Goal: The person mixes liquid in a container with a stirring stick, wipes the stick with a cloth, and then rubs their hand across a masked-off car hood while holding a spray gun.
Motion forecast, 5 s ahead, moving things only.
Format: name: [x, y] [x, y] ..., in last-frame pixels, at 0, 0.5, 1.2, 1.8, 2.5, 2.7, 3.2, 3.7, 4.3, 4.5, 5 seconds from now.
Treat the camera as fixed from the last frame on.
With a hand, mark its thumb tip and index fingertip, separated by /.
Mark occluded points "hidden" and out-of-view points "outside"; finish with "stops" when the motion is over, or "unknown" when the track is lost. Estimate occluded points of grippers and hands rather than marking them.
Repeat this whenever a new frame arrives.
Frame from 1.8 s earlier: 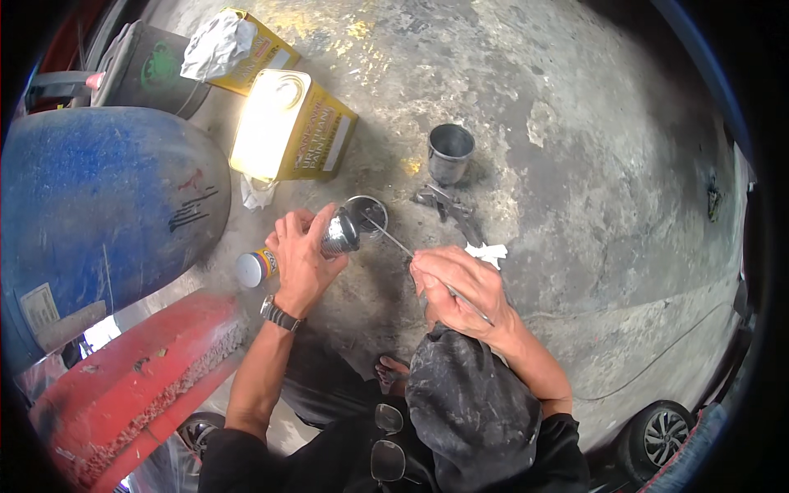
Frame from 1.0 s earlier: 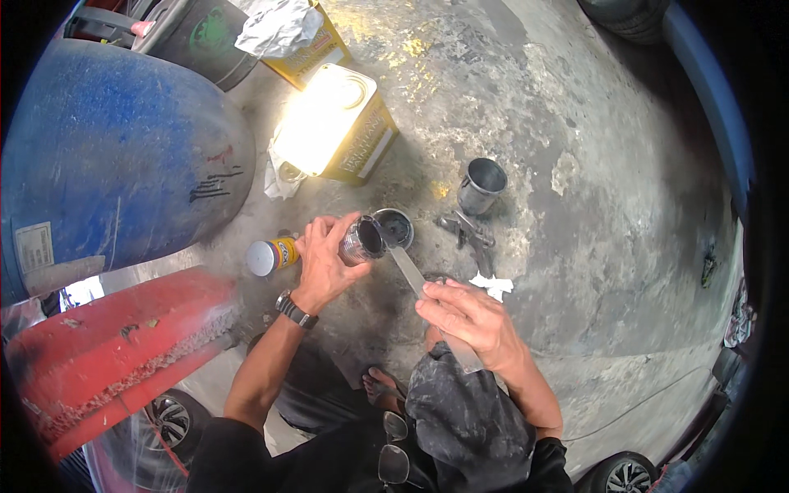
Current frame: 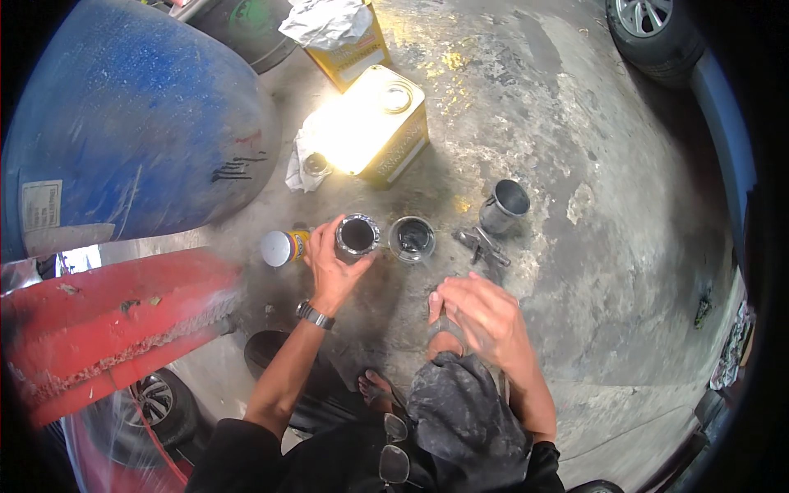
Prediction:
small metal paint can: [356, 238] [341, 256] stops
round metal can lid: [316, 164] [316, 164] [295, 160] [282, 158] [322, 247] [338, 255] stops
flat metal stirring stick: [446, 302] [424, 252] [424, 248] [421, 252] [427, 254] [427, 251] [426, 255] [428, 258] [440, 250] [440, 252] [436, 246]
left hand: [370, 257]/[345, 218] [358, 264]/[315, 231] [334, 161]/[305, 153] [289, 153]/[281, 156] [335, 258]/[326, 231] [347, 277]/[341, 251] [346, 286]/[340, 263] [349, 290]/[340, 260] [289, 373]/[251, 365] unknown
right hand: [450, 317]/[442, 294] [432, 266]/[423, 246] [431, 279]/[419, 251] [427, 270]/[416, 248] [430, 262]/[425, 247] [432, 264]/[428, 248] [430, 279]/[425, 257] [428, 270]/[420, 249] [434, 256]/[431, 246] stops

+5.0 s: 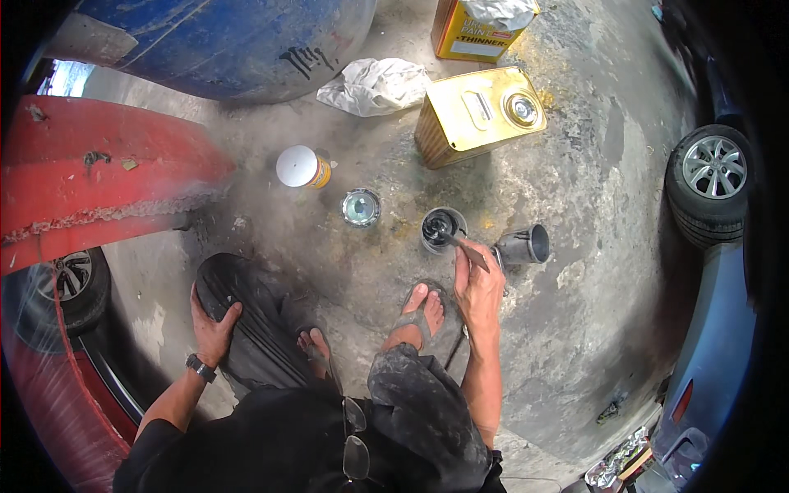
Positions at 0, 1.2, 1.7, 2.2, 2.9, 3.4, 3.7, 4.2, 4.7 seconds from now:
flat metal stirring stick: [466, 250] [469, 249] [461, 258] [456, 256] [456, 257] [452, 259] [457, 256] [457, 265] [485, 299]
white wiping cloth: [502, 12] [502, 12] [502, 12] [502, 12] outside [426, 48] [376, 110] [377, 181] [352, 206]
right hand: [463, 254]/[463, 243] [465, 255]/[466, 243] [456, 264]/[457, 251] [446, 276]/[456, 247] [454, 273]/[456, 247] [449, 270]/[453, 246] [452, 270]/[457, 246] [453, 264]/[456, 249] [481, 308]/[489, 292]

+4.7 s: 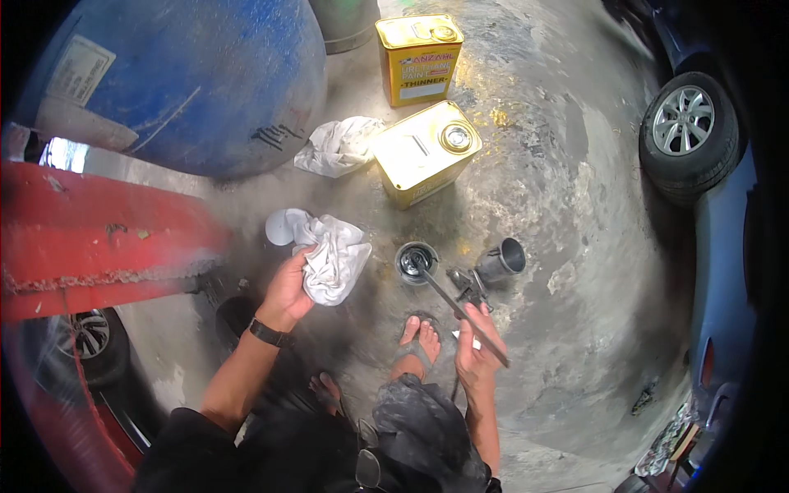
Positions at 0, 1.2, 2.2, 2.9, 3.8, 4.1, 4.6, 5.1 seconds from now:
flat metal stirring stick: [462, 316] [429, 284] [400, 301] [344, 311] [255, 226] [262, 231] stops
white wiping cloth: [330, 255] [389, 262] [321, 239] [239, 210] stops
metal spray gun with cup: [481, 276] [481, 276] [481, 276] [481, 276] [481, 276] [473, 281] [470, 301] [471, 284]
left hand: [311, 246]/[328, 238] [380, 287]/[386, 252] [295, 231]/[301, 223] [307, 294]/[317, 286] [257, 238]/[244, 230] [239, 286]/[223, 264] [238, 328]/[212, 311] [247, 331]/[214, 314]
right hand: [460, 325]/[464, 309] [454, 311]/[458, 295] [435, 326]/[439, 310] [359, 334]/[343, 312] [464, 320]/[479, 307] [464, 303]/[474, 299] [456, 318]/[467, 305] [454, 301]/[453, 299]

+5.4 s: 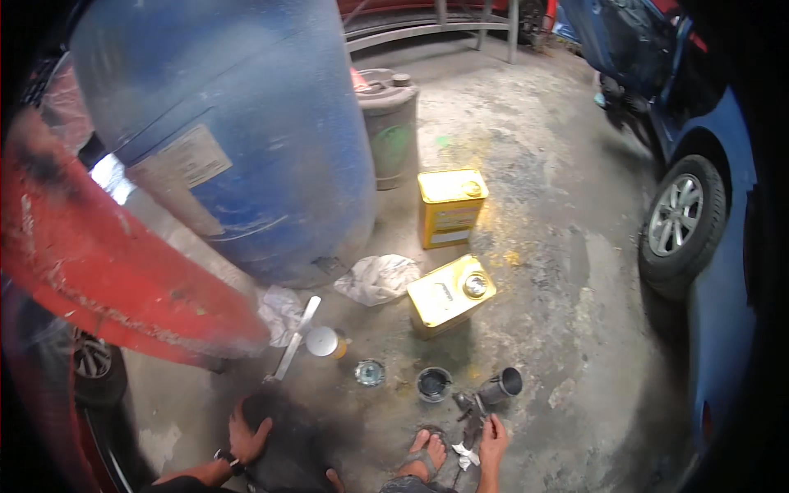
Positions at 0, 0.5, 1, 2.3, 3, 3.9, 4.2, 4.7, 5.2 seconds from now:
thin black air hose: [457, 478] [499, 465] outside hidden hidden hidden hidden hidden hidden
left hand: [270, 425]/[240, 400] [257, 460]/[233, 434] outside unknown

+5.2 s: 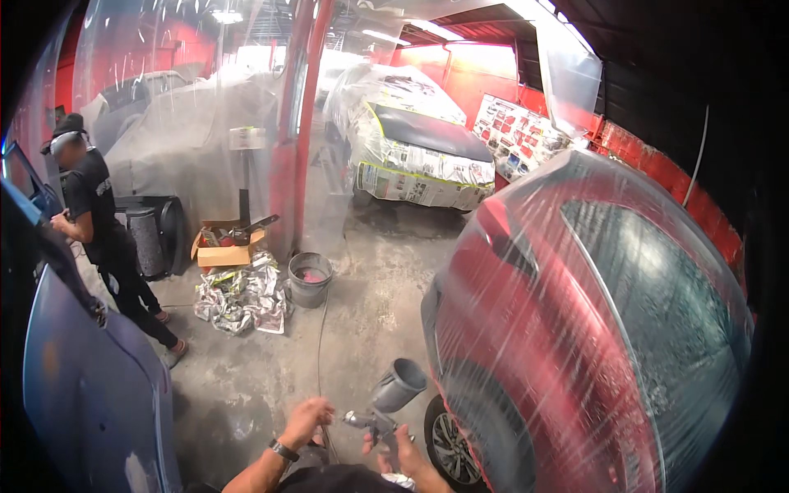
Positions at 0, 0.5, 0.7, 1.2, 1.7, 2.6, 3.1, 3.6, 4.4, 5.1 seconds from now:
metal spray gun with cup: [380, 413] [424, 258] [419, 231] [414, 180] [431, 171] [453, 161] [462, 156] [481, 154] [477, 154] [488, 161]
thin black air hose: [320, 357] [333, 291] [342, 270] [352, 224] hidden hidden hidden [482, 185] [484, 177] [490, 187]
left hand: [322, 401]/[328, 407] [400, 317]/[405, 319] [403, 281]/[407, 281] [408, 212]/[410, 216] [409, 176]/[415, 183] [401, 220]/[398, 225] [424, 198]/[423, 204] [446, 200]/[447, 206] [463, 165]/[462, 170] [475, 146]/[477, 157]
right hand: [405, 426]/[364, 439] [442, 268]/[404, 275] [437, 236]/[405, 241] [430, 182]/[405, 187] [442, 173]/[423, 178] [461, 159]/[448, 168] [470, 153]/[459, 161] [485, 153]/[478, 158] [483, 152]/[475, 160] [493, 160]/[486, 165]

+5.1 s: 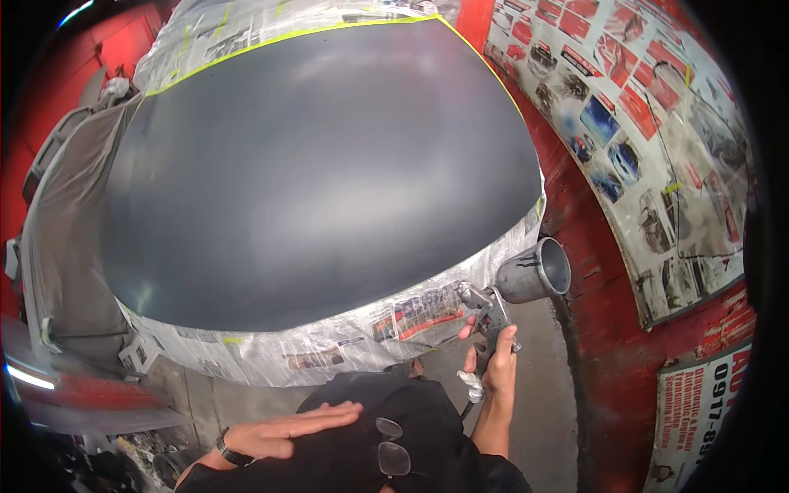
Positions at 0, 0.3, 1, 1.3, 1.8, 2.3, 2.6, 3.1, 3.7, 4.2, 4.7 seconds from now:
metal spray gun with cup: [496, 303] [500, 314] [505, 325] [516, 324] [539, 321] [540, 299] [515, 292] [503, 260] [561, 234] [541, 217] [516, 235]
thin black air hose: [466, 412] [485, 413] hidden hidden hidden [514, 387] [501, 391] hidden hidden [552, 320] [547, 330]
left hand: [281, 452]/[350, 420] [273, 390]/[325, 399] [368, 284]/[356, 206] [382, 286]/[375, 208] [501, 235]/[508, 183] [420, 300]/[433, 248] [293, 320]/[261, 271] [363, 266]/[324, 215] [502, 189]/[484, 144] [331, 299]/[271, 301] [410, 333]/[370, 305]
right hand: [520, 326]/[475, 321] [529, 335]/[478, 331] [537, 352]/[480, 344] [546, 351]/[489, 343] [564, 348]/[511, 338] [569, 323]/[517, 317] [547, 313]/[491, 316] [538, 275]/[486, 289] [591, 251]/[543, 260] [576, 226]/[528, 244] [561, 239]/[507, 258]

